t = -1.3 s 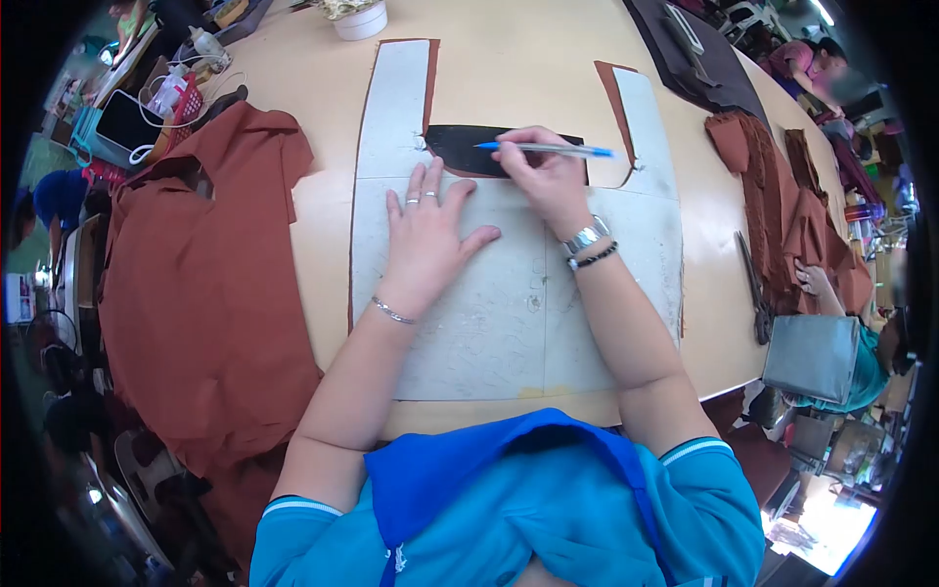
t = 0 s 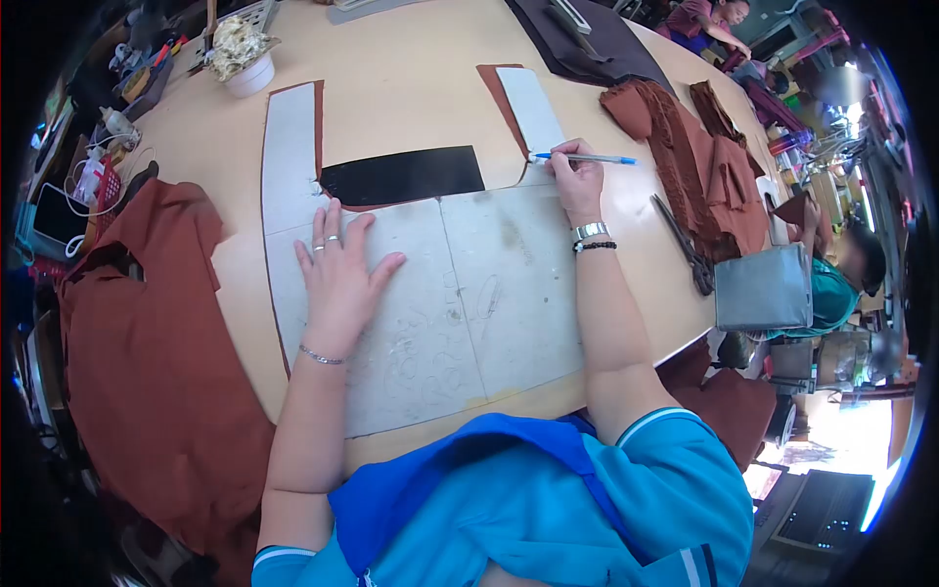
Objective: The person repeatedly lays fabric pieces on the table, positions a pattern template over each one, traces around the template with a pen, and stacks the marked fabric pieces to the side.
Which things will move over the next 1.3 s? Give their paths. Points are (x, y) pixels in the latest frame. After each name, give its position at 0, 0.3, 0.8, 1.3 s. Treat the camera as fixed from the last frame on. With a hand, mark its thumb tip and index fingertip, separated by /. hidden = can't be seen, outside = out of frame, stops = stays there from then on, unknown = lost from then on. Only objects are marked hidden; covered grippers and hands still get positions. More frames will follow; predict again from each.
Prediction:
blue ballpoint pen: (585, 157) (577, 158) (596, 156) (617, 306)
left hand: (398, 258)/(363, 219) (397, 258)/(363, 219) (398, 259)/(362, 219) (376, 276)/(330, 228)
right hand: (552, 153)/(552, 153) (544, 157)/(546, 160) (569, 146)/(563, 147) (600, 293)/(608, 278)

